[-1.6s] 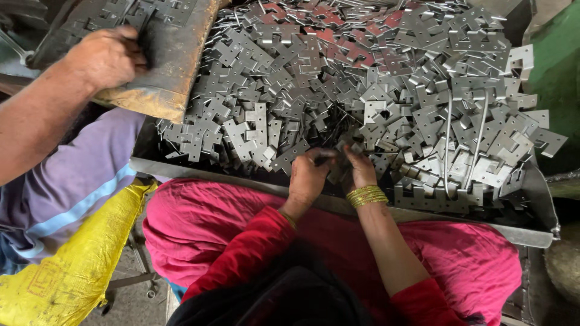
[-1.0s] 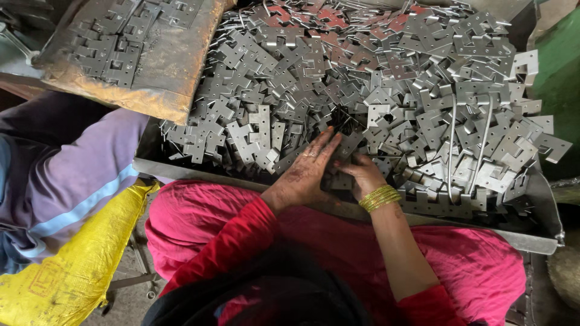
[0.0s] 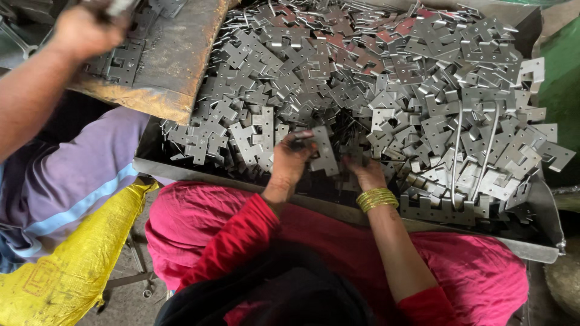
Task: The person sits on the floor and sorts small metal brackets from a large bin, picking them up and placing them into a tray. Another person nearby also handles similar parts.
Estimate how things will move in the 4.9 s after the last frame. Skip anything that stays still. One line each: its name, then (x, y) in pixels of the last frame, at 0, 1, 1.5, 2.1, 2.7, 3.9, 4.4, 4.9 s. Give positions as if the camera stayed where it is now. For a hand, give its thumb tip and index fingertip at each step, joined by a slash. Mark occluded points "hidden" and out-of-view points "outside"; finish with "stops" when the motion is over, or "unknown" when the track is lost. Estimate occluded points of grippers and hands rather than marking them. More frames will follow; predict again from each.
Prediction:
notched steel hinge leaf: (324, 150) (340, 157) (273, 116) (190, 51) (158, 56) hidden hidden hidden
notched steel hinge leaf: hidden hidden hidden (418, 134) (344, 140) (364, 167) (354, 165) (321, 160)
left hand: (315, 145)/(313, 135) (332, 164)/(331, 153) (273, 124)/(274, 120) (193, 81)/(173, 55) (289, 152)/(293, 141) (304, 86)/(301, 79) (357, 139)/(359, 131) (308, 164)/(310, 161)
right hand: (349, 157)/(352, 156) (346, 143)/(348, 140) (384, 125)/(384, 124) (434, 133)/(432, 124) (337, 141)/(348, 143) (363, 159)/(361, 152) (382, 144)/(347, 147) (336, 155)/(337, 147)

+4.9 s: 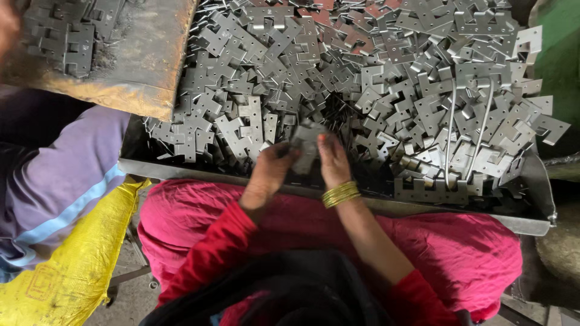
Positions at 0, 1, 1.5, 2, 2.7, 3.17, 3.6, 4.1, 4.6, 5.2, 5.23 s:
notched steel hinge leaf: (309, 148) (111, 48) (133, 46) stops
notched steel hinge leaf: hidden (324, 141) hidden hidden (355, 137) (348, 145) (316, 137) (236, 111) (222, 114) (227, 124) (228, 124)
notched steel hinge leaf: hidden hidden hidden (283, 126) (291, 133) (335, 149) (307, 133) (223, 109) (211, 109) (216, 118) (217, 119)
notched steel hinge leaf: hidden hidden hidden hidden hidden hidden hidden hidden (415, 96) (345, 113) (341, 115)
left hand: (297, 152)/(299, 148) (106, 58)/(79, 46) (296, 155)/(300, 143) (272, 144)/(275, 136) (282, 139)/(285, 127) (332, 157)/(333, 134) (308, 144)/(307, 135) (225, 119)/(224, 113) (211, 121)/(207, 112) (218, 131)/(216, 123) (219, 131)/(216, 123)
right hand: (325, 139)/(326, 131) (338, 135)/(352, 125) (343, 134)/(355, 124) (357, 119)/(357, 121) (362, 124)/(358, 126) (369, 130)/(350, 129) (332, 111)/(334, 116) (355, 80)/(361, 75) (407, 119)/(420, 114) (338, 116)/(338, 104) (330, 118)/(328, 106)

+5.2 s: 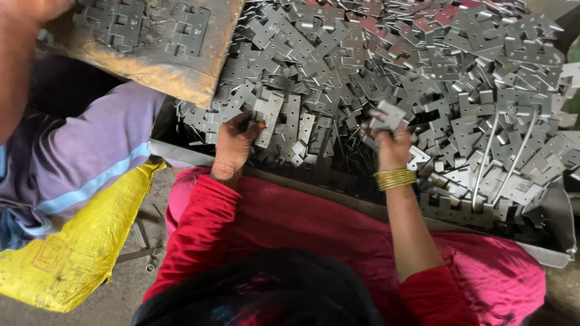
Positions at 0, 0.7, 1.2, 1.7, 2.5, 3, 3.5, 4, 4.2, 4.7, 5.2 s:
notched steel hinge leaf: (269, 118) (266, 63) (262, 22) hidden hidden hidden hidden hidden hidden hidden hidden
notched steel hinge leaf: (260, 111) (254, 57) (251, 17) hidden hidden hidden hidden hidden hidden hidden hidden
notched steel hinge leaf: (384, 123) (386, 148) (391, 143) (394, 142) (392, 151) (376, 156) (309, 139) (230, 39) (210, 12) (232, 56) (216, 43)
notched steel hinge leaf: hidden hidden hidden hidden hidden hidden hidden hidden (446, 93) (431, 142) (368, 152)
left hand: (261, 124)/(258, 116) (256, 74)/(253, 66) (251, 37)/(239, 26) outside (338, 97)/(341, 87) (365, 141)/(359, 127) (303, 142)/(300, 134) (229, 52)/(230, 49) (212, 29)/(201, 22) (223, 66)/(224, 55) (213, 56)/(210, 48)
right hand: (373, 125)/(372, 113) (405, 133)/(400, 129) (390, 139)/(387, 138) (390, 141)/(392, 133) (375, 149)/(375, 139) (380, 143)/(368, 139) (394, 128)/(387, 116) (414, 127)/(419, 126) (477, 107)/(478, 106) (423, 137)/(425, 127) (371, 160)/(366, 153)

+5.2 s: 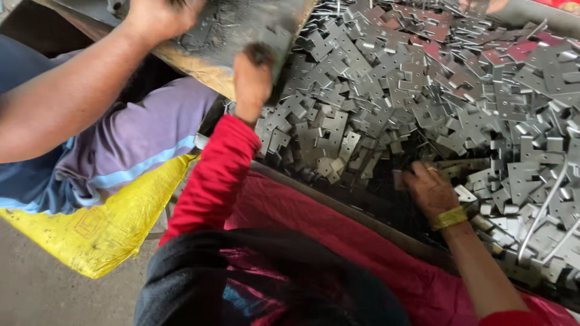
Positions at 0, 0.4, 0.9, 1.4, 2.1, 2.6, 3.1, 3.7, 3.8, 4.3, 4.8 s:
notched steel hinge leaf: (274, 47) (254, 11) (241, 32) hidden hidden hidden hidden hidden hidden hidden hidden
notched steel hinge leaf: (412, 177) (443, 191) (427, 181) (414, 189) (335, 133) (232, 12) (251, 26) hidden hidden hidden hidden
notched steel hinge leaf: hidden hidden hidden hidden hidden (460, 166) (489, 154) (423, 165) (438, 171) (455, 193) (394, 185)
left hand: (265, 57)/(263, 49) (273, 27)/(254, 7) (381, 108)/(381, 99) (427, 171)/(435, 143) (324, 142)/(324, 133) (247, 4)/(236, 8) (302, 83)/(291, 62) (346, 134)/(350, 125) (355, 148)/(357, 142) (375, 163)/(383, 152) (345, 138)/(340, 125)
right hand: (412, 183)/(408, 175) (445, 179)/(438, 180) (414, 176)/(415, 169) (446, 178)/(424, 163) (444, 175)/(437, 169) (487, 173)/(484, 167) (475, 152)/(483, 145) (412, 174)/(419, 172) (425, 174)/(430, 177) (456, 185)/(446, 175) (393, 178)/(390, 169)

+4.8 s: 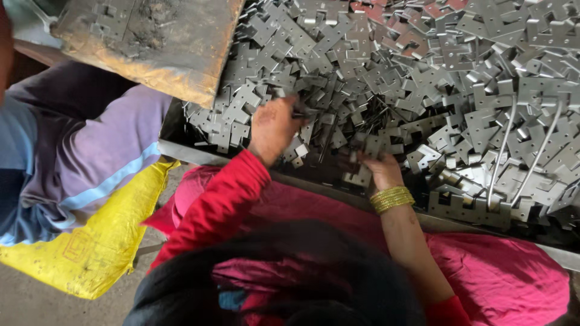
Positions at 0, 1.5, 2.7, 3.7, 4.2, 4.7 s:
notched steel hinge leaf: (364, 159) (168, 23) (183, 44) (183, 44) hidden hidden
notched steel hinge leaf: hidden hidden (432, 158) (438, 145) (431, 159) (418, 163)
left hand: (306, 119)/(300, 107) (176, 39)/(166, 27) (364, 153)/(362, 151) (371, 139)/(369, 133) (362, 148)/(364, 142) (359, 148)/(363, 139)
right hand: (362, 152)/(359, 144) (399, 140)/(380, 132) (423, 148)/(420, 138) (466, 129)/(457, 123) (443, 141)/(435, 138) (422, 151)/(421, 146)

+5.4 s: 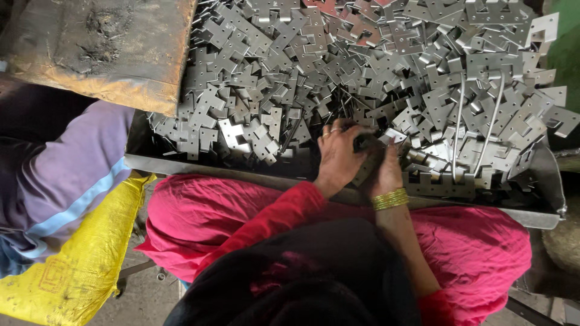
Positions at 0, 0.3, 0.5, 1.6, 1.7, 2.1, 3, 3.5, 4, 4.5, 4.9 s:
notched steel hinge leaf: (373, 158) (335, 154) (278, 142) (143, 37) (112, 27) (109, 31) (120, 34) stops
notched steel hinge leaf: hidden hidden hidden (358, 132) (349, 153) (415, 125) (381, 159) (376, 159) (344, 146) (353, 148) (303, 137)
notched steel hinge leaf: hidden hidden hidden hidden hidden hidden hidden (294, 49) (292, 102) (337, 143) (292, 132)
left hand: (365, 149)/(363, 128) (330, 158)/(325, 149) (285, 148)/(282, 141) (149, 53)/(144, 48) (120, 32)/(107, 26) (123, 38)/(79, 30) (337, 82)/(341, 67) (304, 69)/(311, 50) (286, 109)/(287, 92) (327, 153)/(318, 135) (292, 142)/(294, 137)
right hand: (395, 140)/(368, 140) (361, 130)/(350, 128) (378, 106)/(375, 110) (353, 154)/(366, 139) (356, 148)/(376, 128) (414, 119)/(419, 114) (382, 148)/(377, 149) (373, 148)/(372, 144) (348, 136)/(339, 129) (383, 134)/(351, 133) (358, 107)/(367, 107)

